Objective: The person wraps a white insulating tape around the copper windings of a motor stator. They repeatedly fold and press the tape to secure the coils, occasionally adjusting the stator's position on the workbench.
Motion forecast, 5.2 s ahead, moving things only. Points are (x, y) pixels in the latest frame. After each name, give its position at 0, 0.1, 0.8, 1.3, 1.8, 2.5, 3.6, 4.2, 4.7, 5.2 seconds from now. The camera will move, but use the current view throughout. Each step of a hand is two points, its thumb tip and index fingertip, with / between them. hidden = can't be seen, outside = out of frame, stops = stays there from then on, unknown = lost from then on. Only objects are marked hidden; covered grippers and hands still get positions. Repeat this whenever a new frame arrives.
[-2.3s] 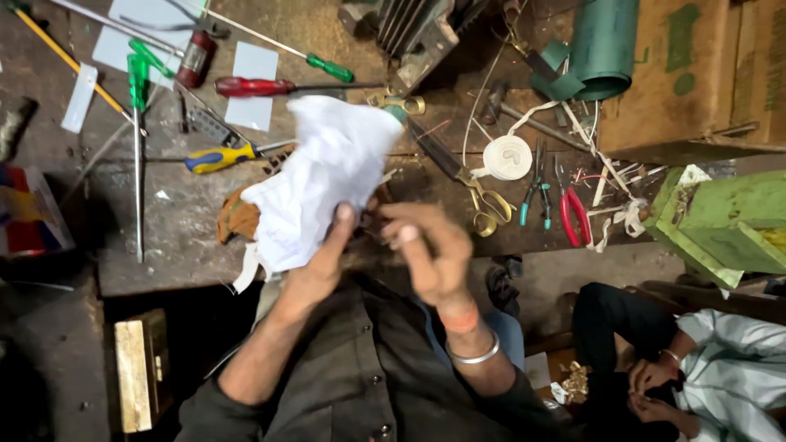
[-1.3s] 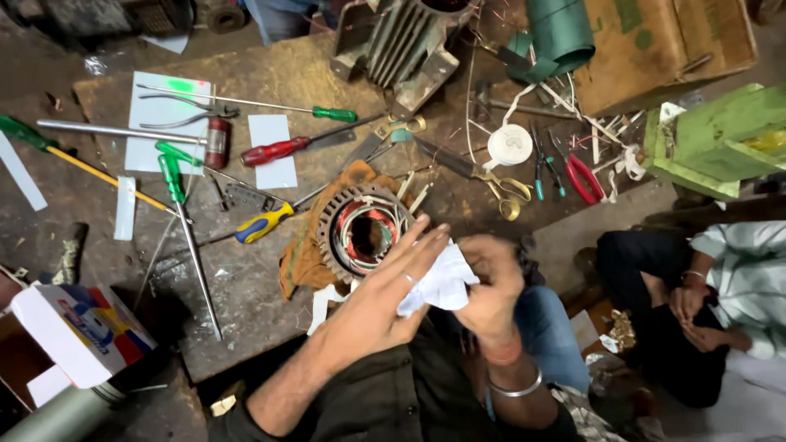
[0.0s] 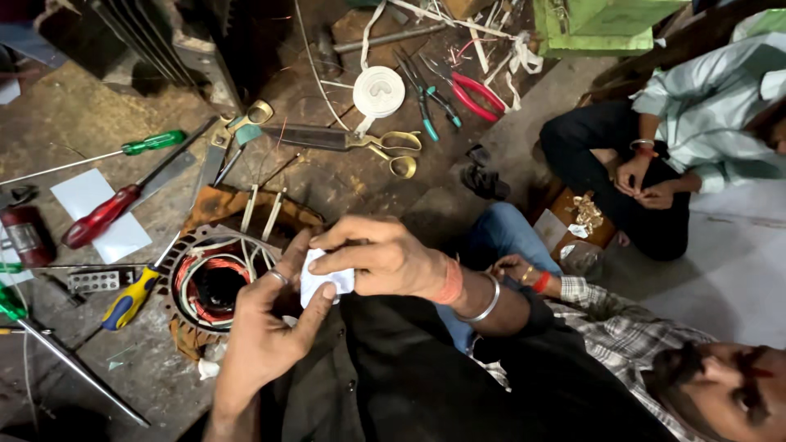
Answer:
white paper sheet: (323, 277) (317, 276) (321, 263) (341, 256) (332, 227) (245, 346) outside outside outside hidden
left hand: (332, 291)/(310, 235) (324, 285)/(307, 237) (333, 269)/(316, 225) (337, 270)/(324, 231) (344, 246)/(321, 205) (261, 338)/(232, 309) outside outside outside outside
right hand: (346, 272)/(323, 265) (338, 264)/(316, 262) (334, 244)/(321, 239) (369, 269)/(346, 238) (357, 236)/(346, 221) (270, 311)/(249, 299) outside unknown

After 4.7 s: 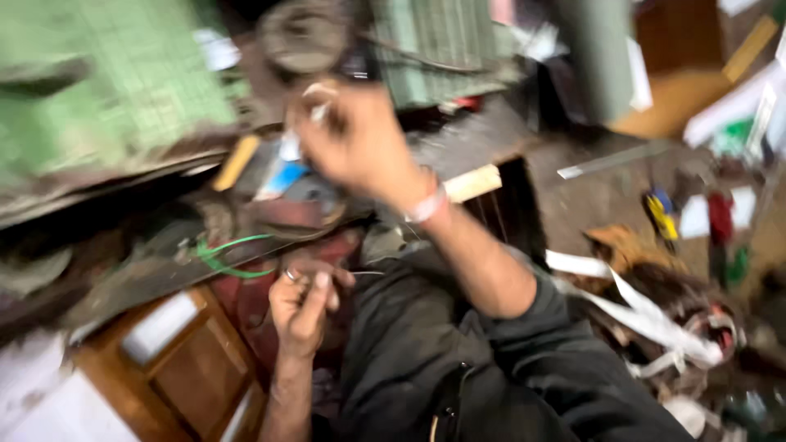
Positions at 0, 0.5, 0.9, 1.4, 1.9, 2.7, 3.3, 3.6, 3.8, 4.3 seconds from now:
white insulating tape strip: (639, 313) (639, 313) (625, 335) (669, 374) (631, 346) (672, 386) (649, 338) outside (643, 323) (678, 440)
left hand: (324, 279)/(329, 280) (597, 343)/(602, 316) (640, 366)/(637, 348) (686, 393)/(704, 376) (616, 369)/(664, 362) (680, 428)/(708, 372) (644, 367)/(704, 348) (657, 379)/(700, 331) (739, 435)/outside outside
right hand: (293, 121)/(288, 104) (633, 400)/(637, 413) (617, 398)/(619, 400) (684, 378)/(712, 370) (659, 348)/(658, 333) (746, 406)/(755, 397) outside outside (602, 404)/(616, 420) outside

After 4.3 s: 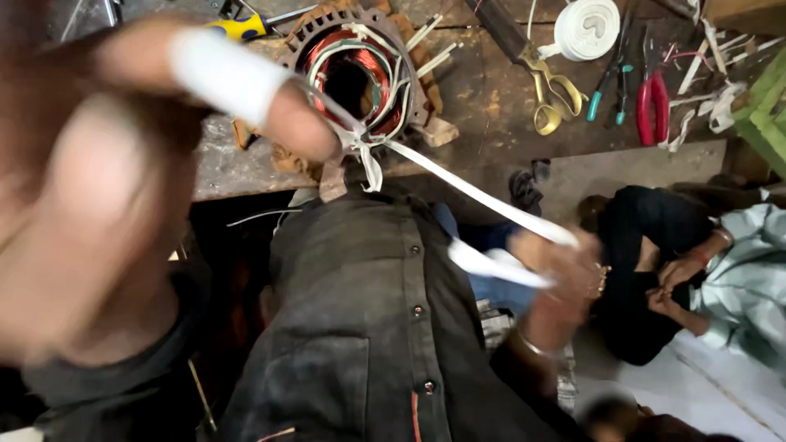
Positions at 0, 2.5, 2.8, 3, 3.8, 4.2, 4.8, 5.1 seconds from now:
white insulating tape strip: (448, 179) (370, 160) (392, 99) (381, 67) (380, 73) (384, 78) (352, 83) (353, 85)
right hand: (566, 245)/(545, 238) (377, 124)/(379, 111) (396, 116)/(390, 106) (398, 126)/(394, 120) (390, 108)/(392, 104) (386, 100)/(402, 108) (359, 152)/(375, 127) (361, 141)/(368, 130)

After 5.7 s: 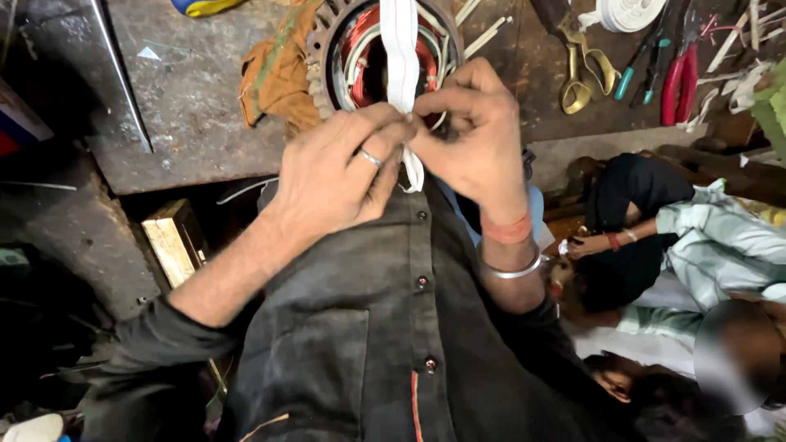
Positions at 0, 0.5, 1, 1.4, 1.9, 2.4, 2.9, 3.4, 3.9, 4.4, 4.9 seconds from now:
motor stator with copper windings: (386, 59) (386, 59) (398, 76) (402, 76) (404, 75) (391, 53) (392, 48) (393, 72) (389, 64) (384, 77) (382, 89)
white insulating tape strip: (400, 61) (393, 60) (387, 59) (432, 193) (399, 167) (437, 189) (395, 170) (380, 183) (381, 200) (395, 226) (393, 228)
left hand: (396, 150)/(403, 126) (402, 153)/(400, 110) (387, 164)/(395, 122) (376, 169)/(393, 125) (406, 187)/(401, 112) (387, 155)/(397, 118) (338, 162)/(379, 111) (363, 159)/(374, 128) (366, 153)/(379, 129) (340, 184)/(352, 188) (364, 185)/(386, 179)
right hand: (409, 122)/(418, 110) (416, 117)/(415, 112) (454, 148)/(449, 145) (495, 261)/(485, 281) (412, 171)/(411, 171) (456, 225)/(446, 223) (424, 203)/(395, 215) (421, 248)/(392, 260) (474, 230)/(443, 253) (430, 295)/(405, 304) (427, 289)/(396, 278)

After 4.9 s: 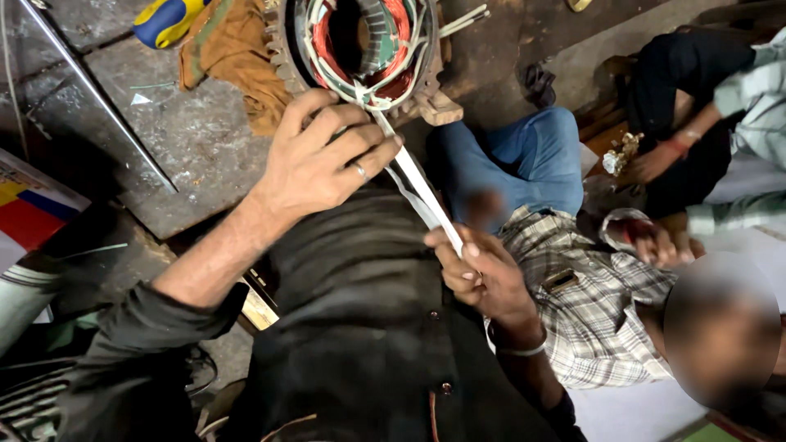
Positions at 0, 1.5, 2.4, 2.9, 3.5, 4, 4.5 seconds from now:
motor stator with copper windings: (359, 39) (360, 32) (359, 34) (351, 13) stops
white insulating tape strip: (420, 190) (392, 161) (513, 176) (598, 179) (449, 124) (351, 249) (348, 213)
left hand: (377, 155)/(397, 140) (359, 146)/(362, 141) (375, 153)/(380, 151) (426, 299)/(424, 280) (396, 246)/(368, 228) (385, 276)/(386, 266) (488, 245)/(474, 240)
right hand: (472, 241)/(437, 239) (416, 182)/(422, 183) (579, 192)/(605, 163) outside (619, 67)/(636, 46) (499, 272)/(490, 312) (538, 183)/(546, 191)

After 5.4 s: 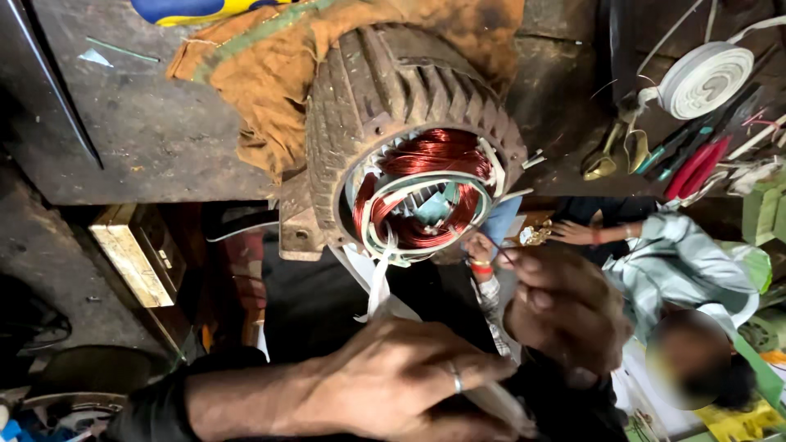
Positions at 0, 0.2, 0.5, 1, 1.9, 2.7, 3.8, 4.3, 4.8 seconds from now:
white insulating tape strip: (491, 399) (501, 389) (472, 392) (438, 351) (421, 351) (383, 262) (485, 344) (499, 381) (499, 273)
copper wire needle: (495, 246) (497, 263) (500, 289) (506, 333) (488, 353) hidden hidden hidden hidden
left hand: (491, 437)/(504, 367) (457, 439)/(478, 364) (459, 375)/(457, 344) (408, 299)/(406, 272) (382, 287)/(388, 262) (415, 258)/(399, 242) (400, 267)/(401, 230) outside (727, 364)/outside
right hand: (513, 325)/(524, 306) (479, 239)/(487, 245) (450, 235)/(458, 236) (448, 243)/(457, 246) (437, 258)/(441, 251) (426, 202)/(403, 190) outside (524, 280)/(531, 272) (442, 236)/(448, 220)

